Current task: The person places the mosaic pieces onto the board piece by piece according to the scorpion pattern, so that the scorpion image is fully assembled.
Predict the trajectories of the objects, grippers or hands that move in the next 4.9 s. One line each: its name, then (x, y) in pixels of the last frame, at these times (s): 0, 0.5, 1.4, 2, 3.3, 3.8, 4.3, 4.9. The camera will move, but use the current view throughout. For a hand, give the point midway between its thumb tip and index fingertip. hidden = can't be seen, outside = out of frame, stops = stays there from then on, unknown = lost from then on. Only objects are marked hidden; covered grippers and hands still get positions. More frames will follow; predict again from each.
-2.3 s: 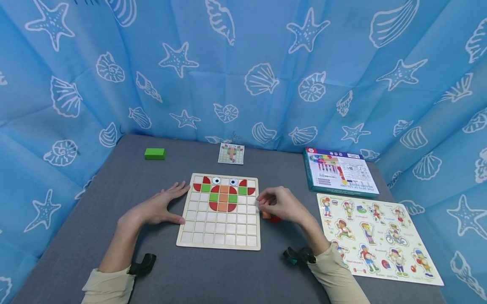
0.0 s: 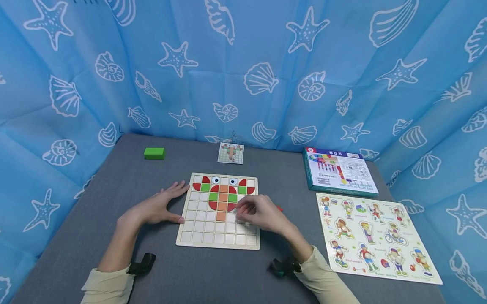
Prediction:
red quarter-circle mosaic tile: (280, 209) (277, 208) (272, 206) (233, 221) (220, 226) stops
red triangle mosaic tile: (277, 217) (277, 217) (277, 217) (277, 217) (277, 217) (277, 217) (278, 218) (243, 227)
right hand: (242, 214) (276, 206) (279, 207) (241, 222) (247, 220) (281, 215) (284, 219) (249, 226)

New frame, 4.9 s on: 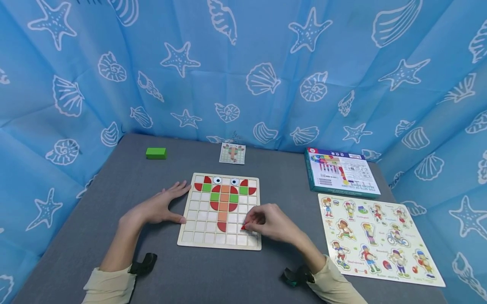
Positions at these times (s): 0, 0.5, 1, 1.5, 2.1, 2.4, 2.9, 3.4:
red triangle mosaic tile: (244, 227) (231, 229) stops
red triangle mosaic tile: (274, 221) (274, 221) (274, 221) (274, 221) (274, 220) (272, 221) (237, 235) (231, 239)
right hand: (250, 226) (235, 229) (259, 217) (278, 222) (278, 224) (277, 223) (242, 238) (235, 241)

